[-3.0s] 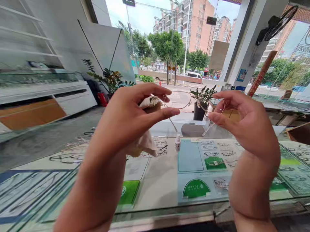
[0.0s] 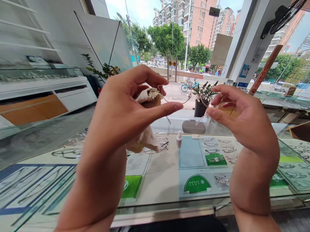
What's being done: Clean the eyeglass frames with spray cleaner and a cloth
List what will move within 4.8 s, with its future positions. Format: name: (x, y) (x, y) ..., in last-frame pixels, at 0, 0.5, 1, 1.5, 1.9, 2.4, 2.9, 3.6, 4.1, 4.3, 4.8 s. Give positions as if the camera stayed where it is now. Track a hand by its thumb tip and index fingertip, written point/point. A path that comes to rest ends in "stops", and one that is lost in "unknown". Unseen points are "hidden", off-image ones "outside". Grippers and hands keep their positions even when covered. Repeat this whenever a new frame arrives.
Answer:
thin gold wire-frame eyeglasses: (193, 92) (192, 91) (192, 90) (191, 90) (194, 83) (194, 78) (195, 76) (197, 76) (197, 76) (196, 75) (194, 78)
beige cleaning cloth: (146, 129) (147, 129) (147, 129) (147, 129) (152, 97) (151, 94) (149, 94) (152, 97) (147, 99) stops
left hand: (182, 105)/(167, 90) (183, 103)/(168, 89) (184, 104)/(168, 85) (180, 107)/(166, 82) (184, 103)/(169, 70) (186, 96)/(165, 69) (189, 97)/(167, 55) (181, 94)/(170, 53) (189, 95)/(167, 59) (191, 97)/(164, 58) (188, 94)/(165, 62)
right hand: (206, 107)/(209, 91) (204, 107)/(208, 89) (203, 106)/(207, 89) (201, 107)/(206, 90) (203, 101)/(213, 78) (206, 97)/(219, 65) (238, 83)/(231, 71) (242, 82)/(237, 76) (246, 81)/(238, 76) (246, 80)/(236, 78) (239, 82)/(232, 79)

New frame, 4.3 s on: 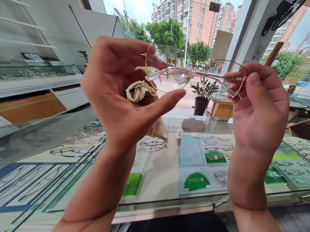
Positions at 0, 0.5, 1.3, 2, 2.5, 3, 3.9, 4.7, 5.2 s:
thin gold wire-frame eyeglasses: (196, 72) (193, 74) (207, 72) (214, 84) (218, 86) (195, 94) (192, 95) (147, 157) (146, 157)
beige cleaning cloth: (143, 95) (145, 95) (150, 117) (156, 137) (157, 133) (123, 113) (173, 191) (169, 207) (168, 207)
right hand: (247, 76)/(237, 74) (240, 79)/(233, 76) (235, 85)/(226, 68) (197, 111)/(195, 77) (219, 90)/(204, 95) (188, 107)/(192, 101) (192, 105)/(203, 105) (158, 158)/(162, 160) (158, 152)/(160, 159)

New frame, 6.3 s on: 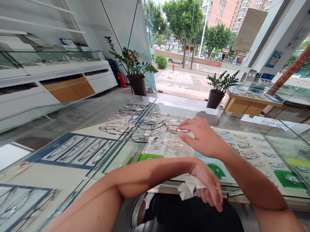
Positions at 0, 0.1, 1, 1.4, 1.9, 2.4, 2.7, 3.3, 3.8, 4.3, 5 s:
metal eyeglasses with dark red temple tips: (177, 128) (186, 122) (196, 117) (201, 121) (204, 123) (206, 126) (207, 123) (220, 118) (216, 118) (211, 120) (229, 113)
beige cleaning cloth: (190, 187) (188, 186) (187, 142) (191, 146) (193, 149) (193, 149) (191, 149) (187, 143) (190, 144) stops
left hand: (221, 215)/(206, 196) (221, 212)/(205, 192) (200, 121)/(198, 126) (201, 119)/(193, 125) (208, 120)/(201, 126) (208, 126)/(199, 129) (204, 123)/(199, 126) (194, 108)/(190, 121) (204, 116)/(204, 122) (206, 118)/(200, 121) (200, 115)/(197, 109)
right hand: (178, 132)/(177, 133) (188, 127)/(183, 123) (200, 132)/(197, 119) (204, 133)/(198, 120) (209, 123)/(205, 128) (209, 123)/(207, 125) (209, 117)/(209, 123) (225, 116)/(224, 123) (219, 118)/(217, 122) (213, 122)/(212, 123) (234, 111)/(227, 114)

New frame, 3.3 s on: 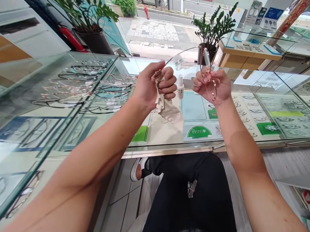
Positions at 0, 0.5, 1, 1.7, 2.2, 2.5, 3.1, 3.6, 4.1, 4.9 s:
metal eyeglasses with dark red temple tips: (203, 70) (199, 70) (193, 74) (216, 62) (204, 69) (201, 72) (234, 58) (227, 55) (216, 62) (185, 85)
beige cleaning cloth: (166, 106) (169, 108) (170, 107) (171, 110) (171, 106) (174, 114) (173, 111) (175, 107) (174, 108) (171, 113)
small white spray bottle: (180, 88) (180, 88) (180, 88) (180, 88) (180, 88) (184, 89) (178, 81) (177, 82) (179, 89) (173, 92)
left hand: (166, 58)/(162, 77) (181, 69)/(183, 77) (185, 71)/(178, 78) (176, 68)/(175, 62) (178, 78)/(180, 73) (190, 91)/(189, 86) (182, 72)/(181, 78) (171, 60)/(182, 73) (173, 59)/(184, 88) (172, 63)/(183, 92)
right hand: (210, 65)/(209, 77) (201, 69)/(200, 77) (195, 76)/(194, 78) (222, 56)/(213, 64) (204, 66)/(200, 72) (202, 67)/(200, 75) (241, 52)/(233, 56) (233, 53)/(223, 60) (226, 54)/(212, 62) (187, 85)/(187, 88)

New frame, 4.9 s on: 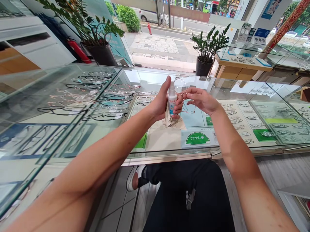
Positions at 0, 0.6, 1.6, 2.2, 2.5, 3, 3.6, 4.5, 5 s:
metal eyeglasses with dark red temple tips: (184, 95) (183, 94) (186, 93) (186, 93) (188, 90) (185, 93) (197, 84) stops
small white spray bottle: (172, 101) (174, 104) hidden (172, 99) (171, 99) (170, 99) (177, 97) (178, 100) (179, 101)
left hand: (172, 76)/(182, 100) (176, 80)/(179, 106) unknown
right hand: (185, 94)/(186, 97) (186, 94)/(185, 96) (188, 90)/(189, 95) (188, 90)/(188, 94) (190, 85)/(190, 91) (185, 93)/(187, 97) (199, 77)/(198, 83) stops

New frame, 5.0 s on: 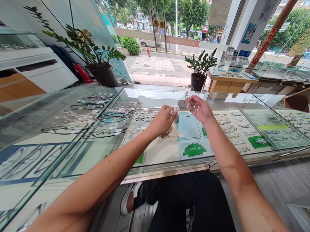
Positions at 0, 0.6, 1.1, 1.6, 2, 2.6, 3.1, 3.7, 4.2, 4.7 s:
metal eyeglasses with dark red temple tips: (190, 100) (190, 99) (187, 101) (184, 101) (182, 100) (179, 100) (179, 100) (181, 99) (181, 99) (183, 99)
beige cleaning cloth: (171, 131) (169, 122) (174, 123) (175, 123) (176, 124) (180, 126) (182, 126) (181, 126) (183, 123) (180, 124)
left hand: (176, 111)/(177, 114) (162, 94)/(171, 102) (175, 101)/(180, 106) (176, 102)/(180, 107) (176, 105)/(180, 108) (187, 117)/(176, 116) (187, 118)/(181, 124) (186, 116)/(186, 118) (186, 116)/(188, 113) (184, 114)/(185, 116)
right hand: (191, 94)/(191, 100) (192, 94)/(191, 99) (190, 98)/(189, 101) (186, 100)/(187, 103) (184, 102)/(185, 104) (182, 103)/(184, 106) (182, 104)/(184, 106) (184, 102)/(186, 105) (184, 102)/(185, 105) (182, 104)/(183, 106)

